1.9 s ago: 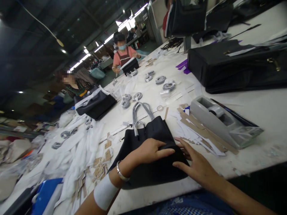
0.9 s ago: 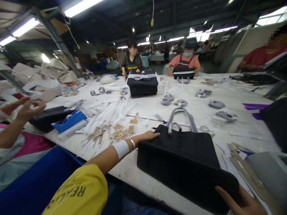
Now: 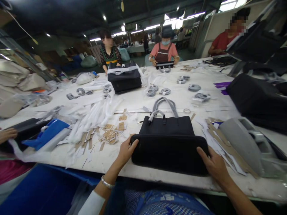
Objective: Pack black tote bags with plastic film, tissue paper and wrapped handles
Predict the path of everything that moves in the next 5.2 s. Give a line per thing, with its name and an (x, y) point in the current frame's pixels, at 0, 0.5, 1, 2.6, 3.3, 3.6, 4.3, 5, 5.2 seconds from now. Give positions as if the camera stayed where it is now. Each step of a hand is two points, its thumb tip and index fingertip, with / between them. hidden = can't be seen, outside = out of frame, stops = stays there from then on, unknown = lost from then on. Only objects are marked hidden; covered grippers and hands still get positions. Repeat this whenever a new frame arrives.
black tote bag with gold clasp: (169, 145) (171, 146) (173, 153) hidden (176, 153) (176, 153) (175, 152) (176, 153) (178, 154)
long translucent white wrapping strip: hidden hidden hidden (125, 98) (164, 131) (175, 136) (207, 129) (211, 135) hidden
left hand: (137, 139)/(138, 137) (147, 137)/(146, 128) (164, 150)/(162, 138) unknown
right hand: (198, 148)/(197, 145) (194, 141)/(196, 135) (181, 149)/(176, 137) (137, 97)/(132, 94) (196, 128)/(182, 128) (199, 138)/(189, 138) (212, 145)/(204, 141) (210, 148)/(201, 136) (199, 151)/(201, 134)

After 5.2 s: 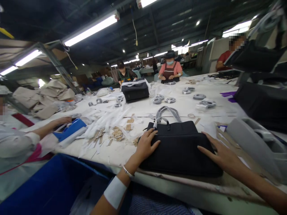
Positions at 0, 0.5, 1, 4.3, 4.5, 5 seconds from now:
black tote bag with gold clasp: (178, 149) (175, 150) (174, 149) (166, 144) (169, 144) (168, 143)
left hand: (158, 141)/(157, 132) (144, 141)/(143, 135) (144, 138)/(142, 136) (159, 147)/(164, 144) (185, 175)/(205, 189) (159, 148)/(158, 137)
right hand: (199, 146)/(202, 132) (200, 143)/(203, 134) (201, 141)/(204, 141) (167, 138)/(165, 133) (167, 142)/(166, 134) (173, 141)/(170, 132)

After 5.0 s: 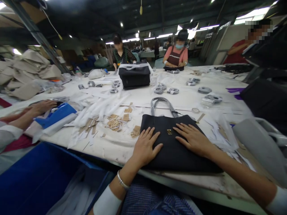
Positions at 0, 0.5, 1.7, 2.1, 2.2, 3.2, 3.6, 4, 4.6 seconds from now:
black tote bag with gold clasp: (175, 143) (173, 141) (188, 147) stops
long translucent white wrapping strip: (223, 131) (223, 131) (128, 142) (120, 134) (121, 133) (119, 139) (157, 132) (152, 139) (155, 139)
left hand: (161, 145)/(160, 133) (161, 148)/(161, 134) (131, 136)/(132, 139) (132, 133)/(132, 137) (132, 135)/(129, 134) (110, 133)/(109, 132) (163, 134)/(165, 133) (176, 148)/(178, 138) (179, 151)/(183, 141)
right hand: (176, 138)/(173, 128) (175, 140)/(174, 130) (158, 126)/(154, 124) (159, 127)/(153, 124) (159, 127)/(153, 125) (156, 141)/(149, 132) (157, 133)/(151, 131) (173, 117)/(167, 113) (238, 149)/(237, 149)

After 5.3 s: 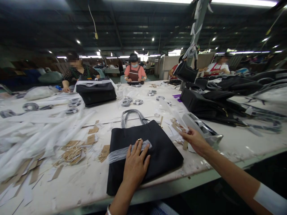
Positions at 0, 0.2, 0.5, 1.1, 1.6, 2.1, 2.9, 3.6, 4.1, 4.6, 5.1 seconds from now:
long translucent white wrapping strip: (129, 151) (130, 151) (129, 151) (129, 152) (130, 152) (130, 151) (129, 152) (137, 149) (136, 147) (142, 147) (139, 148)
left hand: (149, 155)/(150, 144) (149, 155)/(150, 144) (149, 155)/(150, 144) (148, 155)/(149, 144) (147, 155)/(149, 144) (147, 155)/(149, 144) (148, 155)/(150, 144) (148, 159)/(149, 148) (143, 153)/(147, 149) (136, 150)/(139, 145) (81, 142)/(77, 141)
right hand: (179, 132)/(180, 127) (181, 135)/(182, 131) (173, 139)/(173, 135) (175, 136)/(177, 135) (180, 132)/(181, 131) (191, 121)/(190, 120) (200, 104)/(201, 103) (127, 143)/(123, 139) (124, 141)/(121, 138) (138, 128)/(135, 123) (120, 163)/(110, 157)

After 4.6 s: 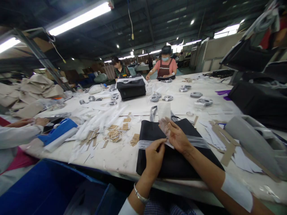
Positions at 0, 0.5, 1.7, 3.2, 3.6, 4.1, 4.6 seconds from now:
long translucent white wrapping strip: (170, 142) (167, 142) (171, 144) (167, 144) stops
left hand: (164, 143)/(167, 140) (123, 126)/(120, 124) (173, 153)/(181, 147) (176, 155)/(182, 146) stops
right hand: (168, 123)/(165, 118) (148, 152)/(141, 144) (178, 164)/(169, 159) (212, 152)/(202, 147) (286, 137)/(284, 145) outside outside

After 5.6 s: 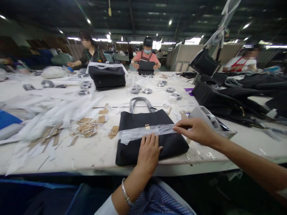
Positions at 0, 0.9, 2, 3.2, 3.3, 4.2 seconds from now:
piece of clear tape: (170, 128) (152, 129) (150, 131) hidden hidden hidden
piece of clear tape: hidden hidden (228, 127) (195, 136) (174, 131) (150, 133)
right hand: (174, 128)/(174, 131) (155, 128)/(163, 129) (236, 122)/(230, 124) (198, 137)/(196, 136) (177, 133)/(177, 135) (152, 133)/(156, 135)

